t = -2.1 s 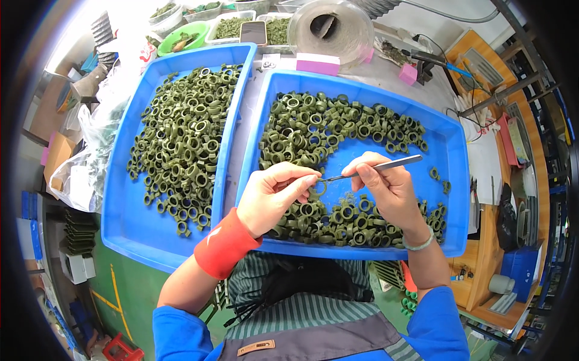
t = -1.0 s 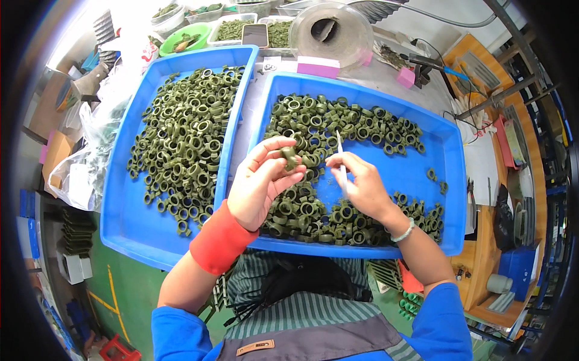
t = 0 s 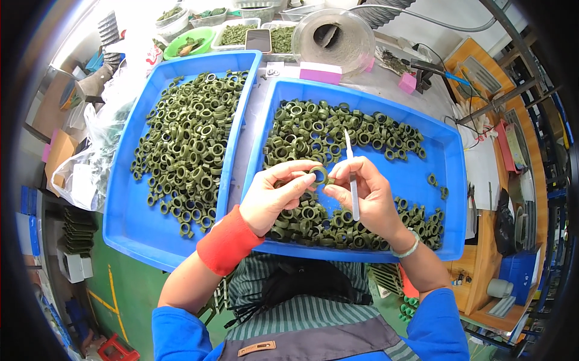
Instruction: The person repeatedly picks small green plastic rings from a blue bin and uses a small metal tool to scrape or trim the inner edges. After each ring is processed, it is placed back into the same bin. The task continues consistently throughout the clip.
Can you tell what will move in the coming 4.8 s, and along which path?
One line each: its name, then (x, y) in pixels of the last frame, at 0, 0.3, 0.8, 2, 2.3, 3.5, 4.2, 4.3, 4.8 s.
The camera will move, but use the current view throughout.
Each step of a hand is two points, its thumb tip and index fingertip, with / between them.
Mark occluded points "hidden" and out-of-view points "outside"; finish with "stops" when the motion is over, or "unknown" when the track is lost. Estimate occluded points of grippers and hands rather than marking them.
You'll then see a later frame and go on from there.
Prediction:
metal scalpel: (352, 175) (348, 181) (353, 181) (346, 156) (363, 162) (359, 184) (357, 143) (347, 147) (346, 145)
green plastic ring: hidden hidden hidden (329, 161) (328, 167) (319, 184) (302, 174) (293, 183) hidden
left hand: (308, 180)/(316, 166) (308, 177)/(318, 166) (314, 190)/(319, 167) (295, 166)/(300, 163) (306, 180)/(314, 169) (310, 192)/(317, 175) (295, 165)/(309, 160) (293, 164)/(307, 162) (302, 174)/(309, 172)
right hand: (329, 192)/(340, 180) (329, 197)/(337, 188) (324, 197)/(339, 184) (336, 166)/(340, 158) (339, 177)/(350, 169) (325, 201)/(340, 194) (351, 154)/(350, 149) (350, 154)/(345, 151) (341, 162)/(340, 157)

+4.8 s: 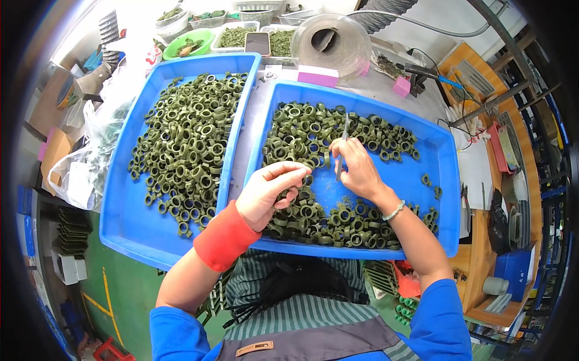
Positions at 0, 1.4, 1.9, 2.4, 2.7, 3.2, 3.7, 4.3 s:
metal scalpel: (343, 146) (347, 181) (352, 176) (339, 159) (338, 159) (352, 170) stops
green plastic ring: (327, 157) (318, 177) (319, 176) (293, 163) hidden hidden hidden hidden
green plastic ring: hidden hidden hidden (323, 169) (323, 169) (325, 177) (322, 174) (308, 172)
left hand: (301, 172)/(308, 171) (307, 178)/(311, 172) (309, 181)/(316, 166) (282, 155)/(295, 149) (288, 159)/(289, 163) (311, 182)/(313, 177) (310, 181)/(313, 168) (305, 177)/(307, 166)
right hand: (338, 163)/(337, 157) (326, 190)/(327, 180) (328, 186)/(337, 176) (326, 177)/(333, 165) (326, 175)/(331, 163) (322, 186)/(340, 172) (334, 180)/(343, 172) (333, 179)/(343, 171)

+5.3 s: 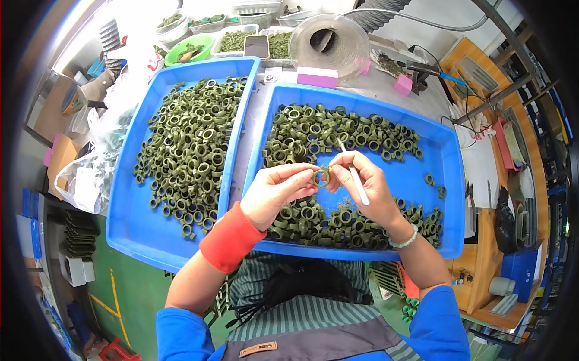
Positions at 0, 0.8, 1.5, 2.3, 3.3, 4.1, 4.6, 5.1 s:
metal scalpel: (354, 173) (351, 174) (363, 171) (331, 208) (348, 165) (350, 167) (352, 168) (342, 166)
green plastic ring: (320, 177) (321, 176) (317, 189) (307, 166) hidden hidden hidden hidden
green plastic ring: hidden hidden hidden hidden (323, 169) (318, 173) (318, 173) (297, 165)
left hand: (306, 173)/(315, 167) (310, 185)/(314, 169) (307, 185)/(314, 179) (298, 171)/(298, 161) (298, 171)/(306, 158) (307, 179)/(315, 163) (309, 181)/(315, 162) (287, 159)/(300, 155)
right hand: (331, 174)/(333, 166) (330, 177)/(333, 166) (349, 175)/(341, 178) (310, 204)/(313, 182) (330, 175)/(339, 167) (328, 182)/(339, 172) (326, 182)/(340, 172) (331, 181)/(336, 173)

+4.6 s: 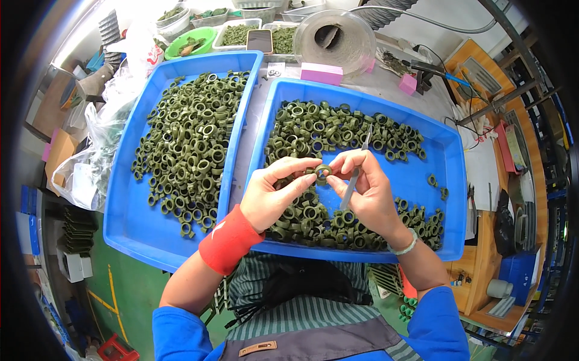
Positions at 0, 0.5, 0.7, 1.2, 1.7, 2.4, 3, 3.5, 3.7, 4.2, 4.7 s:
metal scalpel: (357, 169) (345, 165) (343, 164) (350, 171) (359, 167) (376, 157) (367, 172) (362, 189) (358, 180) (351, 162) (350, 169)
green plastic ring: (322, 172) (300, 164) hidden hidden hidden hidden hidden hidden hidden hidden hidden
green plastic ring: (324, 178) (324, 178) (325, 173) (316, 172) (321, 165) (322, 181) (321, 195) (312, 174) (301, 167) hidden hidden
green plastic ring: hidden hidden hidden hidden hidden hidden hidden hidden hidden (321, 167) (321, 184)
left hand: (312, 181)/(319, 162) (290, 158)/(303, 153) (289, 156)/(297, 161) (307, 176)/(314, 169) (308, 179)/(315, 161) (310, 178)/(319, 172) (313, 190)/(320, 187) (303, 170)/(309, 165) (289, 160)/(300, 160) (306, 180)/(313, 166) (311, 181)/(318, 185)
right hand: (330, 183)/(344, 172) (334, 180)/(339, 172) (335, 178)/(339, 171) (329, 183)/(341, 175) (340, 174)/(348, 171) (378, 149)/(356, 152) (355, 175)/(344, 181) (345, 184)/(339, 181) (348, 160)/(341, 160) (334, 181)/(342, 171) (337, 187)/(343, 182)

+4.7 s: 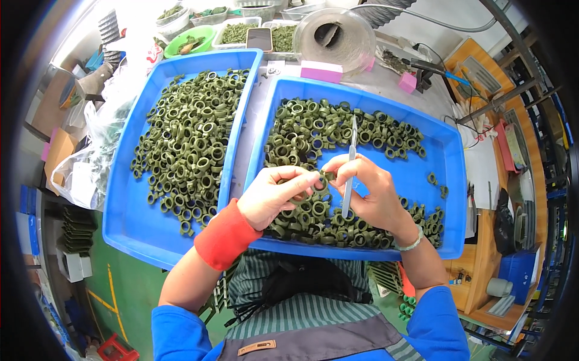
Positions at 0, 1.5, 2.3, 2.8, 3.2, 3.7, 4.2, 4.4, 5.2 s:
metal scalpel: (350, 167) (362, 191) (353, 168) (352, 169) (360, 165) (328, 164) (349, 162) stops
green plastic ring: (321, 181) (313, 167) (319, 167) (317, 175) (321, 170) hidden hidden hidden hidden
left hand: (311, 178)/(318, 183) (301, 161)/(304, 173) (310, 171)/(318, 169) (306, 170)/(315, 165) (307, 175)/(316, 157) (200, 142)/(194, 124) (307, 178)/(313, 163) (308, 181)/(317, 163) (309, 187)/(313, 170)
right hand: (337, 185)/(343, 180) (339, 195)/(344, 187) (328, 183)/(329, 166) (329, 183)/(331, 168) (340, 173)/(337, 161) (329, 181)/(328, 177) (326, 190)/(335, 176) (331, 182)/(338, 174) (330, 175)/(331, 167)

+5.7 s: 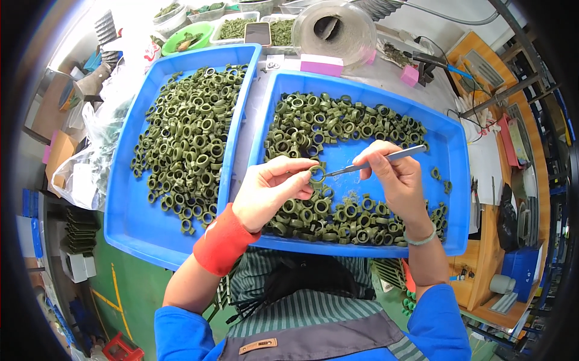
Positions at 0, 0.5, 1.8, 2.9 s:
metal scalpel: (374, 162) (350, 192) (347, 154) (346, 157)
green plastic ring: (316, 173) (306, 160) hidden hidden
green plastic ring: hidden hidden (312, 157) (305, 168)
left hand: (307, 176)/(315, 163) (299, 166)/(302, 150) (306, 169)/(309, 155) (295, 160)/(305, 152)
right hand: (371, 158)/(357, 162) (331, 196)/(333, 181) (319, 175)/(329, 162) (319, 181)/(331, 169)

